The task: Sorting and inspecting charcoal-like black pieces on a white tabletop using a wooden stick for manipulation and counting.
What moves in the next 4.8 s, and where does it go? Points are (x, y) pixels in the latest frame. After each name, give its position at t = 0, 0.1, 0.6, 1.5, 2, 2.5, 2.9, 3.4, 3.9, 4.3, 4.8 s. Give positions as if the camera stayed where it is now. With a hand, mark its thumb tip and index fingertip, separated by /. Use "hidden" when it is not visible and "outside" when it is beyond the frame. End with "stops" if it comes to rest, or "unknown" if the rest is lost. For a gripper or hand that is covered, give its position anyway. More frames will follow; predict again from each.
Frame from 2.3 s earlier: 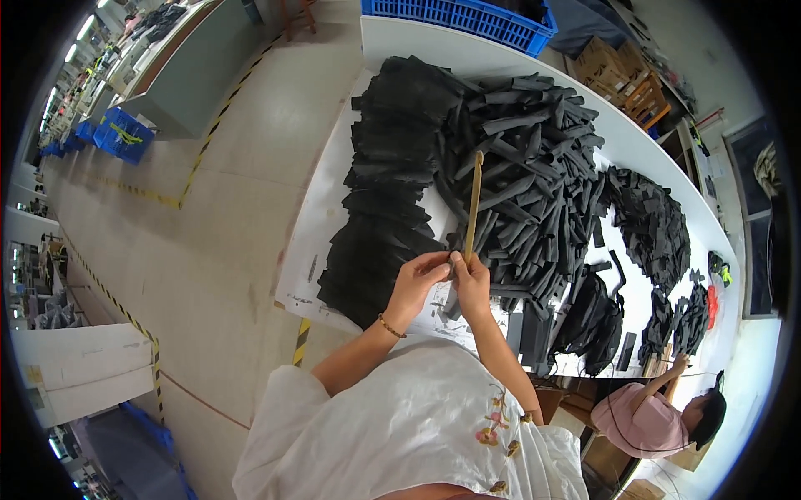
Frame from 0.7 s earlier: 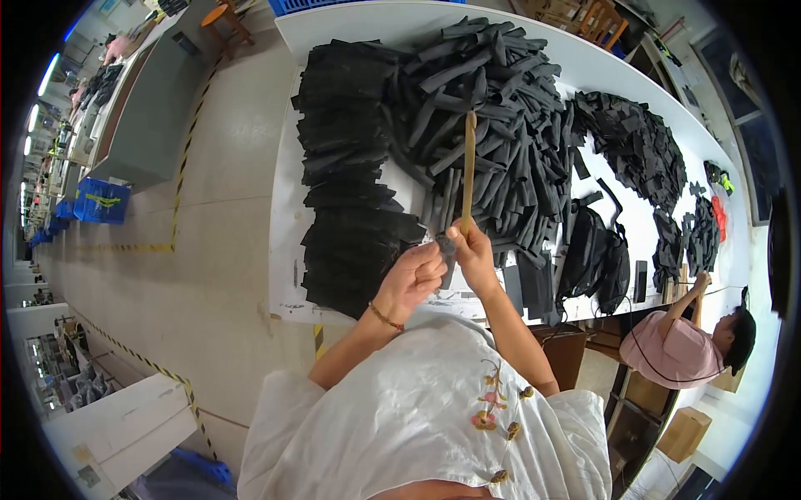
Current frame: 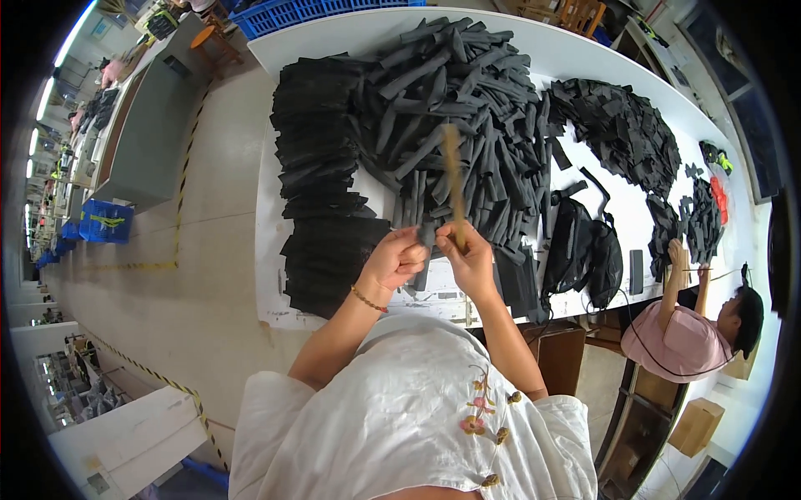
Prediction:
wooden stick: (457, 206) (475, 202) (600, 184) (609, 160) (602, 171) (472, 177) (465, 186) (444, 190) (440, 195) (461, 208) (472, 197)
dark gray fabric tube: (425, 237) (441, 233) (427, 233) (405, 234) (410, 231) (427, 228) (441, 225) (430, 230) (424, 241) (420, 233) (430, 240)
left hand: (416, 226)/(418, 240) (427, 223)/(427, 238) (415, 227)/(415, 243) (395, 233)/(396, 241) (397, 230)/(395, 246) (421, 227)/(417, 243) (429, 226)/(431, 233) (418, 227)/(418, 225) (413, 236)/(403, 234) (413, 222)/(399, 225) (420, 227)/(407, 223)
right hand: (438, 239)/(440, 234) (447, 239)/(448, 234) (592, 189)/(585, 184) (601, 165)/(598, 160) (593, 169)/(588, 168) (468, 214)/(464, 217) (456, 221)/(450, 223) (443, 231)/(442, 237) (433, 238)/(432, 242) (441, 239)/(447, 234) (449, 238)/(442, 236)

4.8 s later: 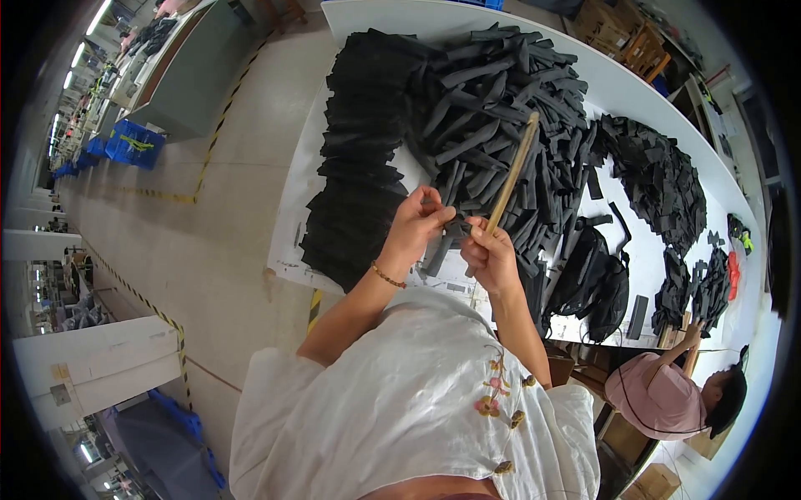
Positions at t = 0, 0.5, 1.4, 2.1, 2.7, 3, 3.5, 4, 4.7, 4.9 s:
wooden stick: (506, 194) (490, 189) (488, 186) (437, 229) (435, 231) (435, 217) (441, 219) (444, 222) (452, 195) (436, 226)
dark gray fabric tube: (457, 225) (453, 228) (450, 219) (387, 180) (403, 188) (403, 167) (412, 168) (418, 170) (443, 172) (394, 163)
left hand: (450, 210)/(439, 203) (449, 223)/(446, 221) (433, 213)/(434, 202) (373, 162)/(383, 164) (400, 171)/(409, 184) (418, 194)/(435, 193) (432, 181)/(443, 193) (417, 159)/(429, 174) (448, 179)/(458, 190) (415, 164)/(424, 170)
right hand: (475, 226)/(469, 223) (461, 225)/(460, 226) (462, 216)/(460, 217) (457, 261)/(448, 254) (453, 261)/(445, 256) (453, 253)/(443, 250) (454, 249)/(444, 247) (457, 254)/(447, 255) (453, 233)/(449, 244) (452, 260)/(452, 274)

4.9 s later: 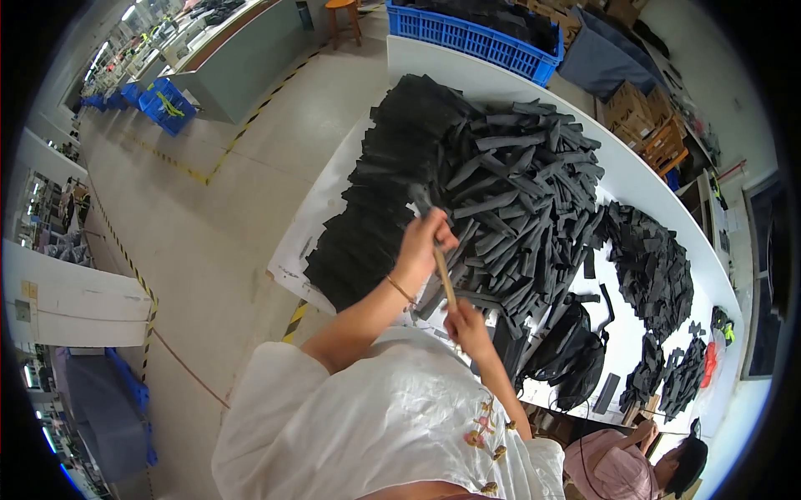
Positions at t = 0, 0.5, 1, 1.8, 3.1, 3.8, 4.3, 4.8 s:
wooden stick: (444, 272) (523, 199) (543, 173) (490, 217) (488, 211) (513, 230) (478, 274) (463, 290)
dark gray fabric tube: (424, 206) (485, 252) (494, 229) (449, 213) (438, 208) (474, 245) hidden hidden
dark gray fabric tube: hidden hidden hidden hidden hidden hidden (402, 264) (415, 246)
left hand: (443, 212)/(449, 220) (483, 269)/(480, 274) (493, 239)/(499, 236) (454, 212)/(469, 216) (438, 197)/(447, 197) (363, 172)/(372, 172) (422, 257)/(424, 253) (427, 238)/(428, 237)
right hand: (452, 307)/(448, 320) (509, 228)/(510, 226) (522, 199)/(519, 202) (469, 239)/(473, 237) (459, 245)/(463, 239) (499, 261)/(500, 259) (488, 298)/(489, 294) (477, 317)/(481, 308)

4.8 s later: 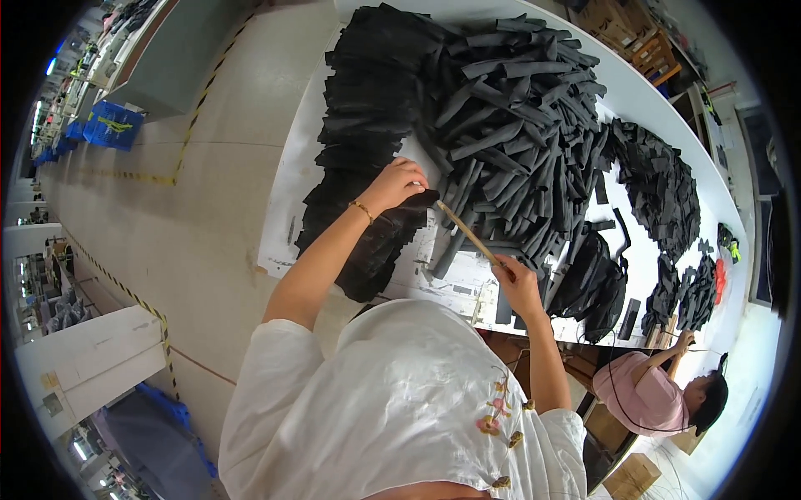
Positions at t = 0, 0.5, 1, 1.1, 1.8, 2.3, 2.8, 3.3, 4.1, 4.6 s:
wooden stick: (476, 241) (470, 237) (470, 237) (469, 242) (413, 206) (419, 240) (444, 279) (457, 252) (493, 159) (583, 112)
dark gray fabric tube: (411, 203) (405, 207) (416, 201) (429, 218) (409, 210) (404, 217) (398, 207) (402, 202) (464, 224) (517, 178)
left hand: (422, 190)/(423, 188) (422, 198)/(424, 195) (434, 196)/(435, 193) (444, 213)/(444, 210) (406, 192)/(414, 193) (398, 175)/(401, 182) (380, 158)/(384, 165) (384, 152)/(387, 161) (471, 233)/(466, 229) (426, 215)/(426, 210)
right hand: (497, 270)/(499, 258) (494, 269)/(495, 257) (496, 266)/(494, 267) (488, 267)/(487, 258) (429, 243)/(430, 231) (433, 271)/(432, 274) (462, 315)/(473, 316) (469, 296)/(477, 301) (481, 211)/(485, 218) (565, 137)/(555, 156)

